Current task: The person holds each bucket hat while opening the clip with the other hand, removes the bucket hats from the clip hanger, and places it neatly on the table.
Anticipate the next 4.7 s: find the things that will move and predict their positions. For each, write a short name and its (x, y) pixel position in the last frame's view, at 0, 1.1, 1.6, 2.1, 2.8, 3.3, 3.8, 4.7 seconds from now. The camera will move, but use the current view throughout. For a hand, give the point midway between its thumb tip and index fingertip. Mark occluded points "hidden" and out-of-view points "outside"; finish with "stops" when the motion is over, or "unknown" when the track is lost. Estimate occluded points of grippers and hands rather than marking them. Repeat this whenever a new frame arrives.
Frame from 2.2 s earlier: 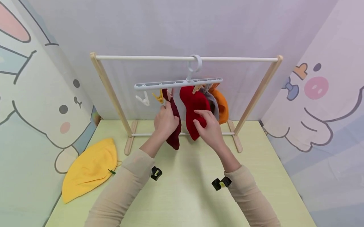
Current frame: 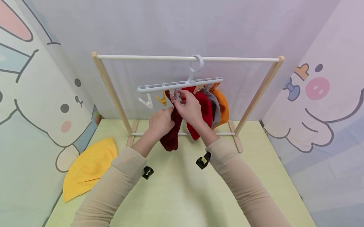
maroon bucket hat: (173, 127) (178, 130) (176, 130) (174, 130) (173, 128) (173, 129) (170, 136) (166, 139)
left hand: (171, 118) (176, 120) (174, 120) (171, 123) (170, 124) (170, 126) (166, 129) (163, 130)

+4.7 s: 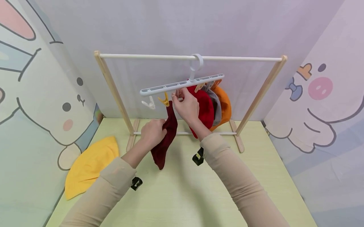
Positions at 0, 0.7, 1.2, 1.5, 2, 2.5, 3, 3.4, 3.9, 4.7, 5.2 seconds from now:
maroon bucket hat: (166, 138) (156, 141) (147, 142) (141, 143) (131, 146) (119, 153) (119, 159) (125, 162) (130, 162) (141, 165) (142, 169)
left hand: (164, 129) (153, 132) (144, 131) (138, 132) (128, 133) (115, 140) (116, 146) (124, 146) (133, 143) (143, 147) (150, 152)

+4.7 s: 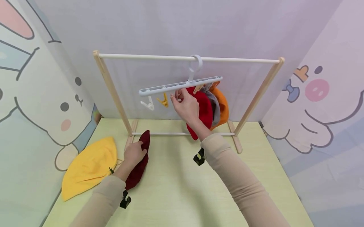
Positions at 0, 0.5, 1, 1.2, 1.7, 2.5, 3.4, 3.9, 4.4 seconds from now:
left hand: (142, 147) (148, 153) (152, 156) (152, 157) (153, 162) (153, 163) (155, 165) (154, 165) (157, 162)

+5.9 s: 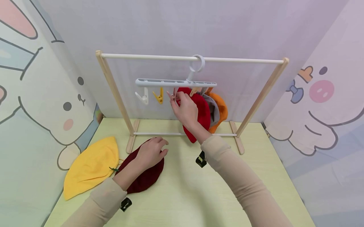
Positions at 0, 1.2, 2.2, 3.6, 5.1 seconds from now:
red bucket hat: (201, 114) (201, 114) (194, 114) (194, 115) (195, 126)
left hand: (166, 149) (171, 139) (178, 127) (185, 120) (196, 107)
right hand: (173, 98) (189, 108) (207, 112) (207, 115) (204, 125)

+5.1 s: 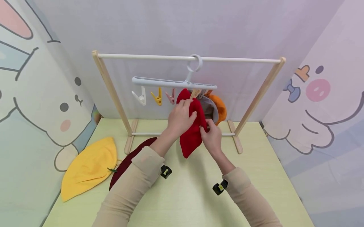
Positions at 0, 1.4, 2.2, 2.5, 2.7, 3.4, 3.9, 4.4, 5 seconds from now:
red bucket hat: (193, 126) (188, 136) stops
left hand: (194, 107) (199, 99) (198, 99) (198, 99) (197, 99) (196, 99) (195, 99) (196, 100) (192, 99)
right hand: (203, 125) (193, 133) (191, 136) (191, 137) (191, 137) (192, 138) (192, 138) (194, 138) (196, 138)

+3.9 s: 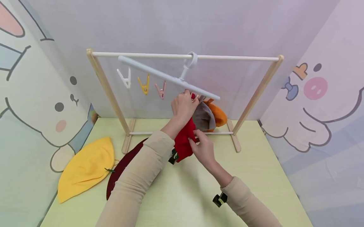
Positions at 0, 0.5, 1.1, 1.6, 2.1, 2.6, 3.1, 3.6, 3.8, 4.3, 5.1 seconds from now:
red bucket hat: (184, 136) (186, 136) (186, 137) (187, 141) (188, 146) (187, 151) (180, 159) (178, 164) (180, 162) (182, 162) (185, 163)
right hand: (190, 138) (192, 137) (193, 137) (195, 137) (196, 139) (194, 140) (186, 148) (183, 152) (185, 152) (192, 153) (201, 159)

